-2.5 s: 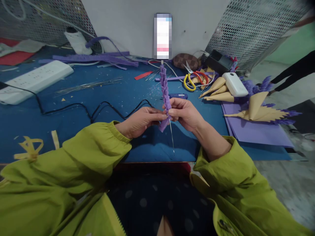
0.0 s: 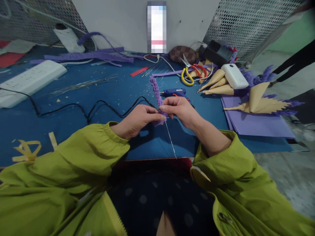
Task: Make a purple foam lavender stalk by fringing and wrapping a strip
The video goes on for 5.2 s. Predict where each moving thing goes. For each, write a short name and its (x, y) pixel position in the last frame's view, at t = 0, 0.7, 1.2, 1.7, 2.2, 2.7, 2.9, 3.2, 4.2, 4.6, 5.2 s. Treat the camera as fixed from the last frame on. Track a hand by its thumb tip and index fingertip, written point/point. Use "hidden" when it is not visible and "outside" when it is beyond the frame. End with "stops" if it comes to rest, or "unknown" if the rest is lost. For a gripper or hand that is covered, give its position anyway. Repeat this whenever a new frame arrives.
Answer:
purple foam lavender stalk on wire: (160, 105) (162, 104) (162, 97) (165, 100) (164, 102) (163, 101) (163, 101) (162, 99) (165, 98) (166, 95) (166, 95)
right hand: (157, 107)/(163, 110) (159, 106)/(164, 109) (163, 108)/(164, 104) (163, 108)/(162, 107) (159, 113)/(166, 112) (157, 111)/(169, 109) (157, 111)/(169, 109) (159, 107)/(163, 107) (164, 111)/(167, 111) (161, 109)/(168, 107) (159, 110)/(167, 108)

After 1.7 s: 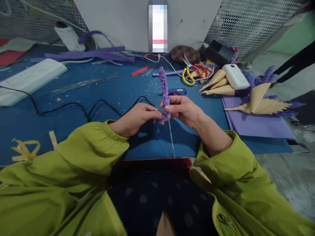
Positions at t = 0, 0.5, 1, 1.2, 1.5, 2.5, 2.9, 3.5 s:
right hand: (164, 108)/(163, 107) (160, 112)/(167, 112) (158, 110)/(170, 109) (158, 111)/(169, 109) (160, 107)/(164, 107) (165, 111)/(168, 111) (162, 109)/(169, 107) (160, 110)/(168, 108)

